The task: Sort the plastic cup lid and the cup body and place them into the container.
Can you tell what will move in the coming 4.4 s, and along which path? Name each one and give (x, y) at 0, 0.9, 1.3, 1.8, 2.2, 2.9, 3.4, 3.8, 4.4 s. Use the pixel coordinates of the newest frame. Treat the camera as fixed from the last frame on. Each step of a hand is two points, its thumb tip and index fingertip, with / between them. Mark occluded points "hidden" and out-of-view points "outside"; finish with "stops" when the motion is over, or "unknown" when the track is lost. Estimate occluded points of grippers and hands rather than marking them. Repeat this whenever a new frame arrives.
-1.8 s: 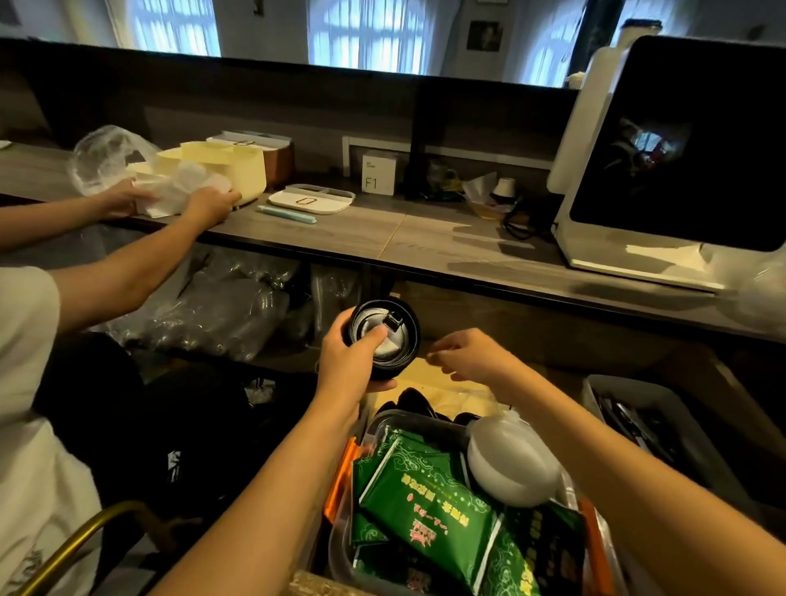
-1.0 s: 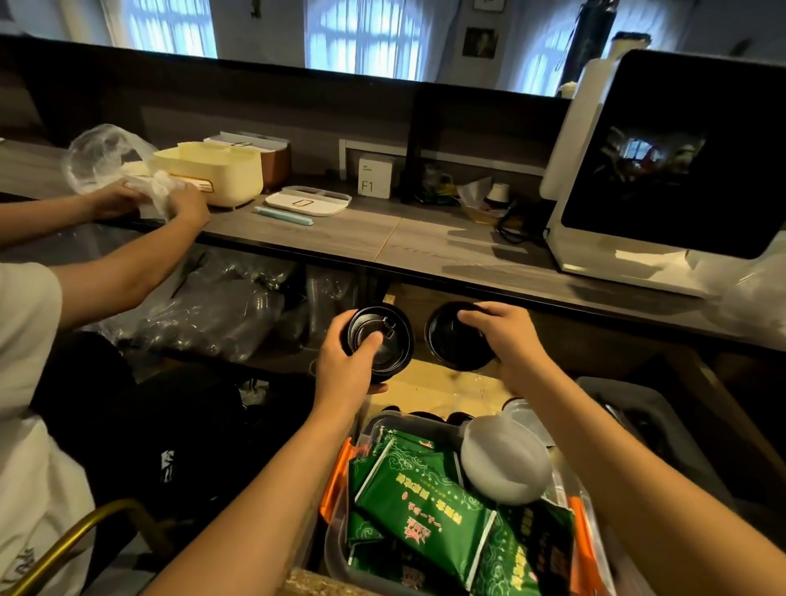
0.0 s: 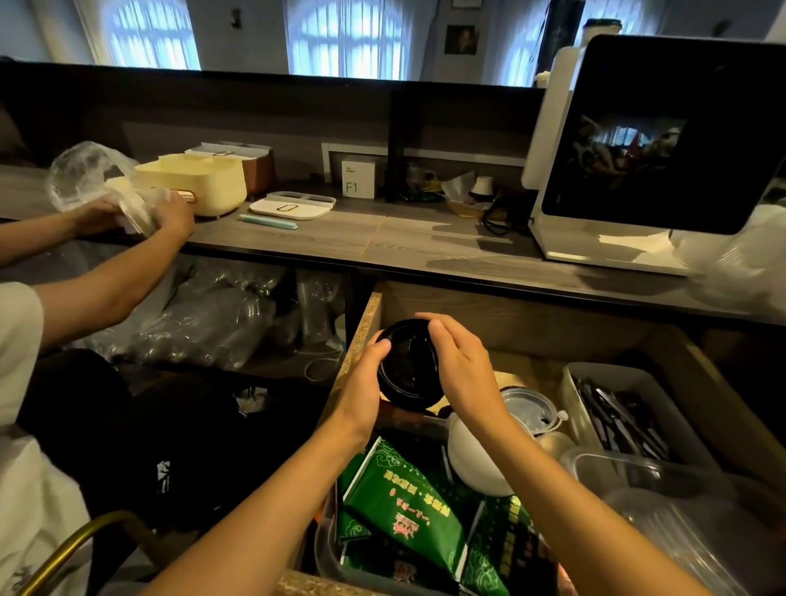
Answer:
stack of black cup lids: (410, 365) (475, 498) (499, 595) (496, 378) (442, 319) (423, 337) stops
second stack of black cup lids: hidden hidden hidden hidden hidden hidden hidden (406, 351) (384, 327)
left hand: (388, 335)/(411, 337) (408, 367)/(446, 379) (407, 417)/(442, 429) (424, 300)/(434, 305) (418, 312)/(410, 313) (399, 284)/(401, 293) (385, 298)/(396, 295) (397, 299)/(405, 301) (382, 325)/(384, 318)
right hand: (435, 319)/(412, 315) (475, 377)/(464, 401) (474, 418)/(456, 444) (471, 297)/(461, 312) (447, 305)/(445, 319) (436, 290)/(432, 309) (377, 405)/(393, 410) (413, 344)/(412, 345) (429, 358)/(429, 363)

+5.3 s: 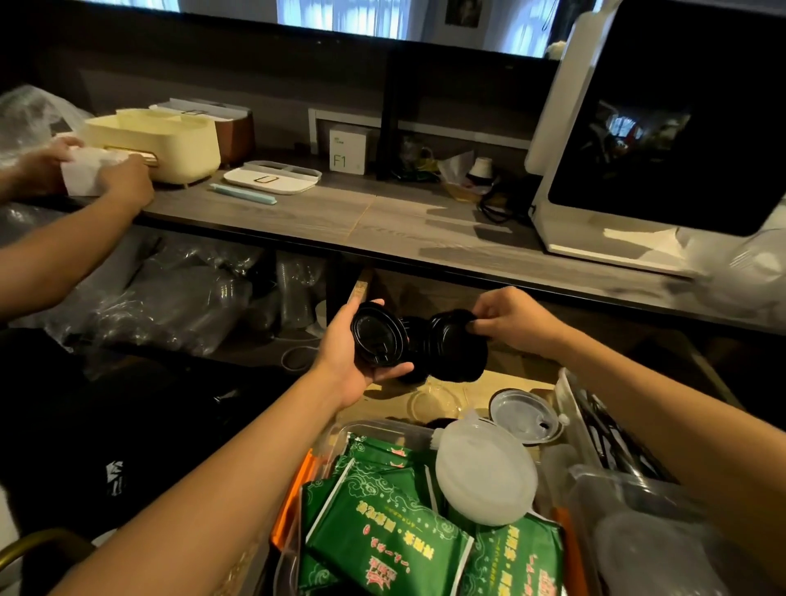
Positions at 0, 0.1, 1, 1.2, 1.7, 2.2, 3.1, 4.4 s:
second stack of black cup lids: (379, 335) (385, 334) (443, 320) (430, 317) (422, 305) (421, 305) (460, 344) (438, 326)
black cup lid: (457, 345) (460, 328) hidden hidden hidden hidden hidden hidden
black cup lid: (442, 424) (442, 424) (442, 424) (442, 424) (442, 424) (427, 405) (465, 339) hidden
translucent cup lid with stopper: (524, 415) (524, 415) (524, 415) (524, 415) (524, 415) (524, 415) (524, 415) (494, 368)
left hand: (361, 299)/(388, 306) (364, 298)/(392, 304) (439, 300)/(447, 304) (431, 309)/(426, 296) (421, 297)/(403, 282) (422, 296)/(407, 281) (461, 323)/(467, 319) (430, 309)/(431, 305)
right hand: (467, 325)/(469, 325) (479, 312)/(482, 314) (460, 302)/(448, 304) (456, 303)/(442, 318) (430, 422)/(421, 405) (434, 389)/(430, 388) (473, 313)/(475, 319) (506, 352)/(510, 359)

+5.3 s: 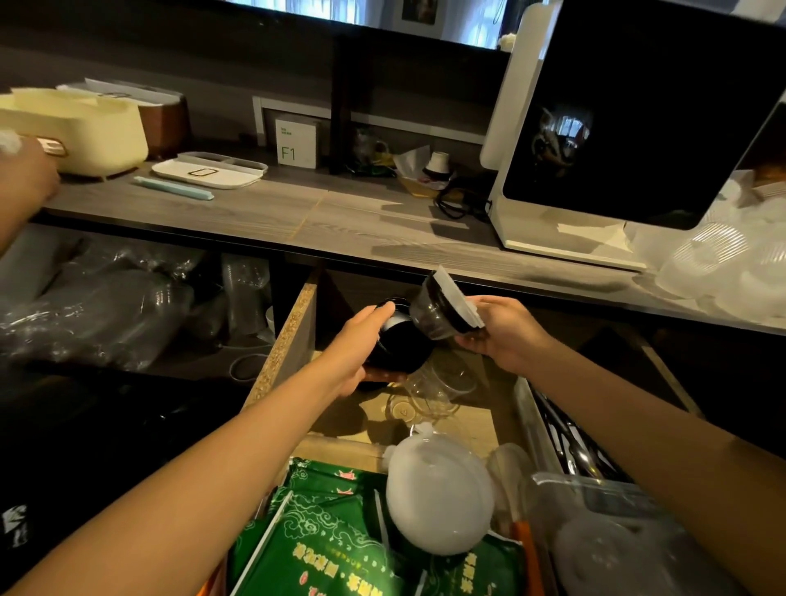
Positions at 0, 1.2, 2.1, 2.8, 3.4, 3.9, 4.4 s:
second stack of black cup lids: (399, 338) (402, 346) (401, 338) (400, 331) (412, 328) (377, 339) (352, 401)
translucent cup lid with stopper: (457, 300) (433, 326) (409, 308) (458, 363) (480, 408) stops
left hand: (394, 304)/(401, 310) (396, 301)/(416, 320) (385, 294)/(406, 315) (393, 318)/(390, 311) (403, 321)/(414, 308) (367, 311)/(361, 310) (331, 392)/(338, 405)
right hand: (461, 304)/(452, 306) (448, 306)/(447, 299) (428, 317)/(420, 327) (460, 364)/(465, 367) (432, 306)/(418, 309) (396, 335)/(389, 338) (366, 386)/(362, 394)

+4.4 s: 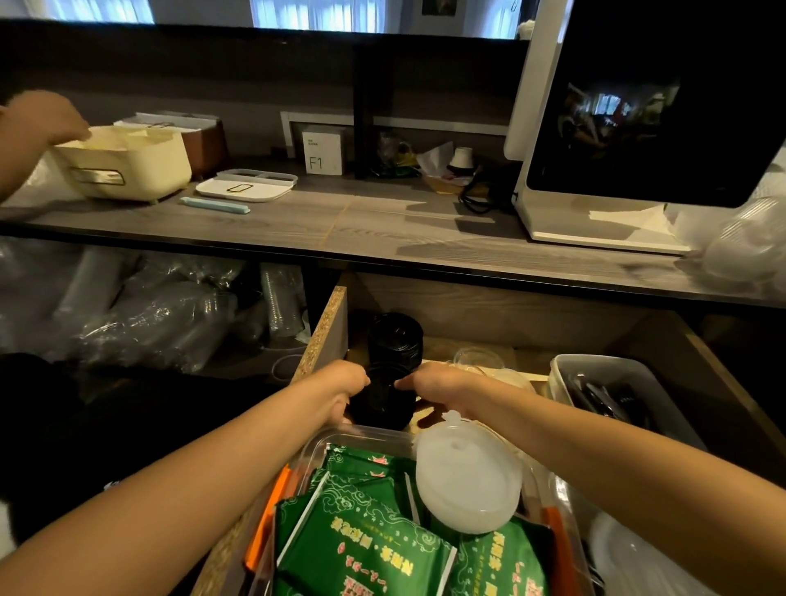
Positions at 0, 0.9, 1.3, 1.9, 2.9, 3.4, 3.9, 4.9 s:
small clear plastic cup: (478, 361) (449, 372) (468, 319) (431, 318) (434, 326) (452, 337) (442, 339) (444, 340)
small clear plastic cup: hidden hidden (472, 372) (472, 372) (480, 297) (451, 334) hidden hidden
small clear plastic cup: hidden hidden hidden hidden (502, 418) (502, 418) (506, 420) (448, 339)
left hand: (364, 388)/(371, 400) (400, 327)/(401, 343) (435, 306)/(440, 301) (428, 307)/(437, 313) (419, 288)/(443, 315) (456, 319)/(469, 322) (449, 318)/(456, 335) (453, 310)/(462, 336)
right hand: (397, 381)/(394, 390) (436, 379)/(444, 360) (478, 309)/(469, 309) (484, 325)/(486, 328) (500, 280)/(491, 285) (466, 321)/(465, 307) (505, 421)/(500, 414) (443, 357)/(435, 355)

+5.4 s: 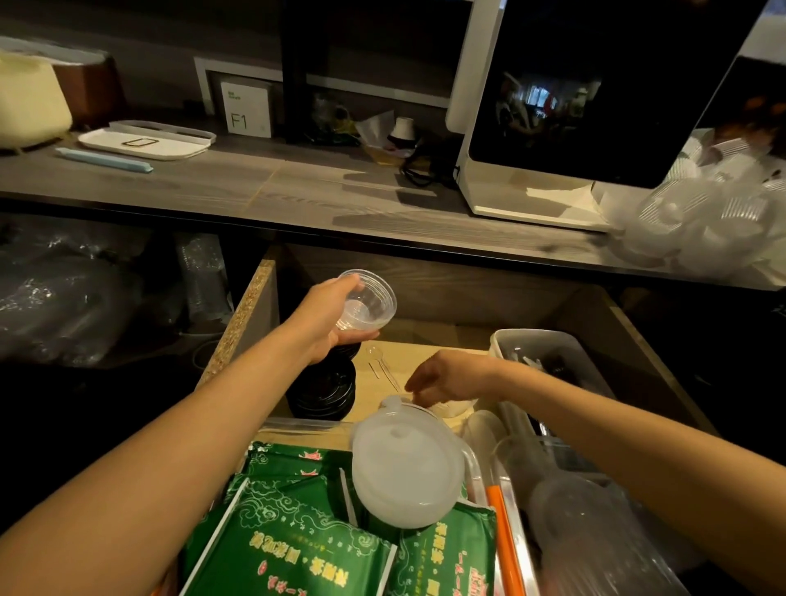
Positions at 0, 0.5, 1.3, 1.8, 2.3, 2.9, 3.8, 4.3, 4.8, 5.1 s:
translucent cup lid with stopper: (452, 406) (452, 406) (452, 406) (452, 406) (452, 406) (452, 406) (452, 406) (440, 383) (468, 344) (467, 411)
small clear plastic cup: (364, 301) (367, 304) (395, 326) (393, 329) (397, 333) (418, 335) (410, 340) (395, 324) stops
small clear plastic cup: hidden (423, 321) (396, 323) hidden hidden hidden hidden hidden hidden hidden
small clear plastic cup: hidden hidden hidden (469, 430) (447, 420) (456, 323) (414, 339) hidden hidden hidden
left hand: (363, 283)/(369, 287) (361, 278)/(373, 295) (397, 311)/(404, 317) (393, 310)/(402, 317) (398, 312)/(410, 321) (420, 297)/(426, 321) (411, 322)/(427, 322) (391, 295)/(402, 306) (400, 303)/(401, 313) (399, 300)/(405, 309)
right hand: (412, 400)/(406, 388) (436, 324)/(433, 330) (432, 300)/(427, 333) (458, 441)/(433, 429) (450, 392)/(447, 394) (471, 311)/(468, 317) (446, 323)/(435, 339) (442, 395)/(437, 390) (461, 356)/(465, 357) (470, 424)/(466, 420)

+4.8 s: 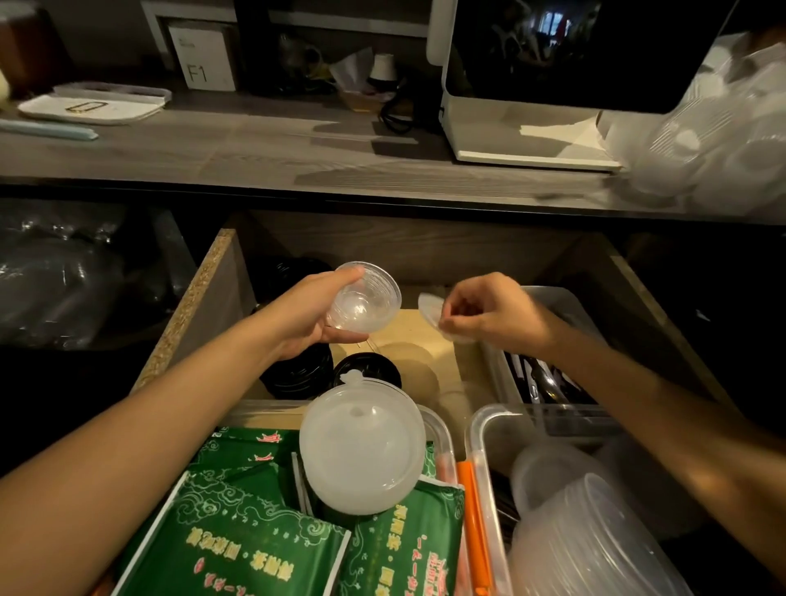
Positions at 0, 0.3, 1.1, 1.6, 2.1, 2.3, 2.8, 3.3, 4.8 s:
translucent cup lid with stopper: (435, 311) (441, 381) (453, 390) (450, 321) (480, 238) (469, 252) (413, 263) (441, 246) (352, 449)
translucent cup lid with stopper: hidden hidden hidden (431, 348) (432, 246) (426, 261) (405, 258) (438, 246) (360, 430)
small clear plastic cup: (364, 299) (365, 293) (367, 290) (364, 288) (353, 275) (362, 285) (376, 300) (364, 280) (275, 367)
left hand: (367, 268)/(372, 279) (365, 265)/(375, 274) (365, 260)/(376, 272) (363, 260)/(374, 271) (352, 262)/(355, 260) (362, 261)/(371, 266) (384, 274)/(389, 272) (363, 258)/(377, 262) (245, 361)/(280, 365)
right hand: (437, 322)/(441, 323) (451, 392)/(448, 388) (437, 379)/(427, 368) (431, 314)/(443, 305) (465, 224)/(474, 226) (461, 240)/(463, 244) (409, 261)/(414, 255) (437, 242)/(435, 227) (366, 406)/(392, 378)

